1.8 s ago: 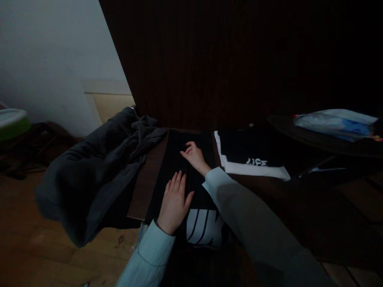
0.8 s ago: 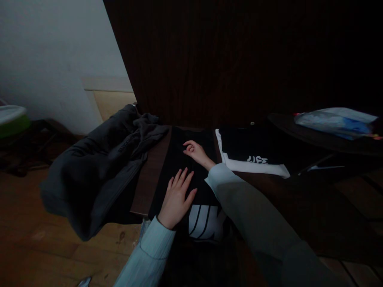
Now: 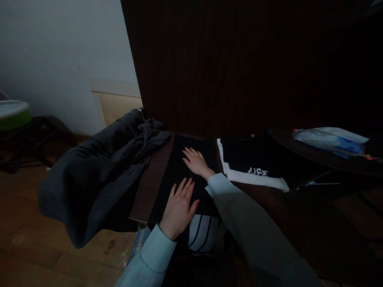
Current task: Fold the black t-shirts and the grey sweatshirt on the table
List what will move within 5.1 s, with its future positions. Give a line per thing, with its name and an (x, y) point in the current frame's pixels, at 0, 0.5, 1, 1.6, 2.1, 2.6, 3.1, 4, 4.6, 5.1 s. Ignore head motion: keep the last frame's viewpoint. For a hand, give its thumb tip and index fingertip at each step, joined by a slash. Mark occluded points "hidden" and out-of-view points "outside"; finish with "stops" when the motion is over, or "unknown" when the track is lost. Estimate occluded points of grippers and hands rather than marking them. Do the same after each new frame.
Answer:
black Nike t-shirt: (193, 191) (191, 191) (190, 192) (192, 190) (190, 183) (190, 180) (191, 181) (190, 179) (190, 180) (190, 182)
left hand: (196, 201)/(196, 184) (195, 201)/(195, 184) (196, 201)/(195, 185) (186, 202)/(192, 188) (184, 205)/(189, 189) (189, 202)/(195, 188) (190, 197)/(191, 182) (179, 201)/(185, 188) (179, 201)/(185, 188) (181, 223)/(187, 205)
right hand: (184, 159)/(182, 152) (195, 151)/(197, 145) (187, 175)/(181, 168) (189, 156)/(184, 150) (190, 148)/(187, 144) (191, 152)/(187, 146) (187, 169)/(186, 158) (194, 193)/(190, 179) (228, 240)/(214, 228) (210, 245)/(199, 230)

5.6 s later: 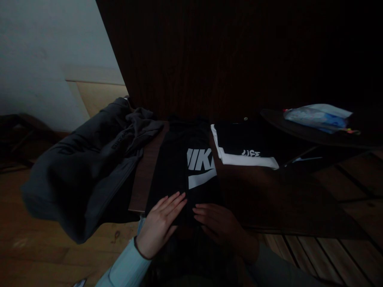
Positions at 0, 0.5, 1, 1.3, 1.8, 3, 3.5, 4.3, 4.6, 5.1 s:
left hand: (172, 220)/(188, 200) (168, 219)/(186, 197) (168, 217)/(191, 205) (167, 218)/(190, 203) (171, 219)/(190, 209) (184, 234)/(194, 225) (183, 233)/(189, 220) (187, 238)/(195, 228) (188, 240)/(195, 233) (188, 232)/(194, 224)
right hand: (204, 225)/(195, 220) (202, 225)/(193, 221) (202, 186)/(193, 181) (186, 166)/(181, 162) (185, 167)/(181, 161) (186, 165)/(181, 162) (185, 164)/(181, 161) (185, 165)/(181, 159) stops

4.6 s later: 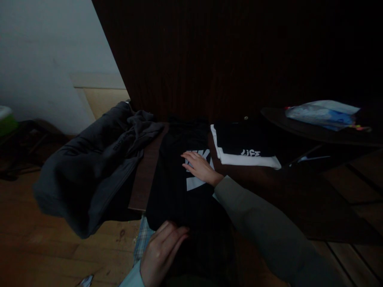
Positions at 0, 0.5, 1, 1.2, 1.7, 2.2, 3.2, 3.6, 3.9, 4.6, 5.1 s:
left hand: (183, 238)/(190, 231) (184, 230)/(189, 223) (187, 232)/(192, 223) (184, 229)/(190, 221) (184, 228)/(189, 227) (188, 228)/(189, 220) (183, 178)/(181, 179) (180, 183)/(180, 179) (154, 197)/(153, 196) (150, 216)/(152, 214) (169, 217)/(180, 219)
right hand: (183, 165)/(180, 157) (183, 165)/(180, 158) (185, 160)/(181, 156) (187, 159)/(183, 154) (188, 159)/(184, 155) (186, 162)/(182, 158) (185, 162)/(182, 158) (185, 165)/(180, 160) (185, 165)/(180, 161) (185, 165)/(180, 162) (184, 169)/(180, 159)

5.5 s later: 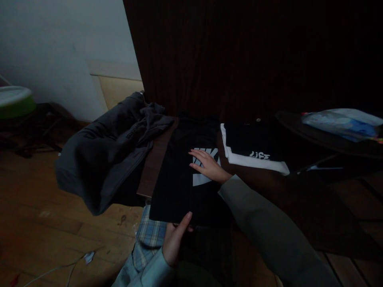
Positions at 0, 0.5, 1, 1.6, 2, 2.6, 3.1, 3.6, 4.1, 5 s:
black Nike t-shirt: (191, 170) (192, 170) (193, 177) (205, 155) (198, 152) (198, 155) (198, 153) (197, 158) (193, 194) (192, 190)
left hand: (188, 212)/(186, 217) (192, 213)/(192, 225) (187, 223)/(191, 249) (199, 129)/(204, 138) (175, 140)/(170, 139) (175, 144)/(172, 148) (177, 148)/(176, 139) (169, 168)/(168, 142) (156, 240)/(156, 235) unknown
right hand: (190, 165)/(188, 154) (193, 160)/(189, 154) (221, 140)/(214, 140) (229, 136)/(212, 141) (213, 149)/(215, 144) (221, 160)/(220, 152) (220, 153)/(217, 148) (231, 171)/(230, 162) (220, 273)/(208, 268) (187, 199)/(190, 201)

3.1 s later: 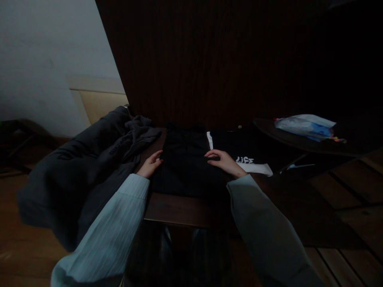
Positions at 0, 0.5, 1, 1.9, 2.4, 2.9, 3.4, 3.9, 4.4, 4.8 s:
black Nike t-shirt: (187, 164) (185, 170) (184, 209) (182, 204) (183, 204) (184, 201) (186, 200) (185, 211) (183, 211) (186, 193)
left hand: (165, 161)/(164, 151) (155, 185)/(154, 157) (145, 271)/(145, 265) unknown
right hand: (208, 162)/(205, 157) (218, 182)/(217, 172) outside (178, 216)/(182, 216) (183, 219)/(184, 220) (198, 221)/(196, 218) (220, 254)/(219, 242) (240, 285)/(226, 267) (233, 266)/(222, 263) (235, 193)/(230, 193)

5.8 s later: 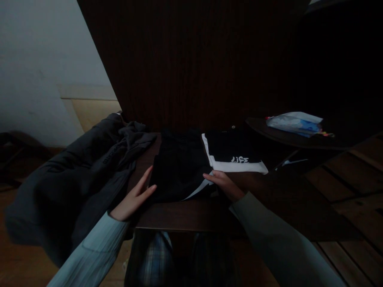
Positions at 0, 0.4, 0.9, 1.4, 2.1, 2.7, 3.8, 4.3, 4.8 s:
black Nike t-shirt: (180, 170) (183, 173) (184, 174) (185, 175) (184, 175) (184, 176) (183, 180) (184, 172) (186, 187)
left hand: (156, 185)/(151, 166) (161, 189)/(157, 172) (160, 186)/(155, 174) (162, 188)/(160, 176) (199, 181)/(206, 170) (203, 178)/(207, 168) (165, 137)/(163, 136) (169, 122)/(168, 122) (158, 184)/(155, 182)
right hand: (203, 174)/(206, 180) (210, 182)/(214, 189) (218, 192)/(218, 192) (218, 194)/(219, 191) (218, 184)/(209, 176) (200, 142)/(200, 137) (195, 135)/(197, 131) (201, 124)/(201, 120) (228, 179)/(223, 177)

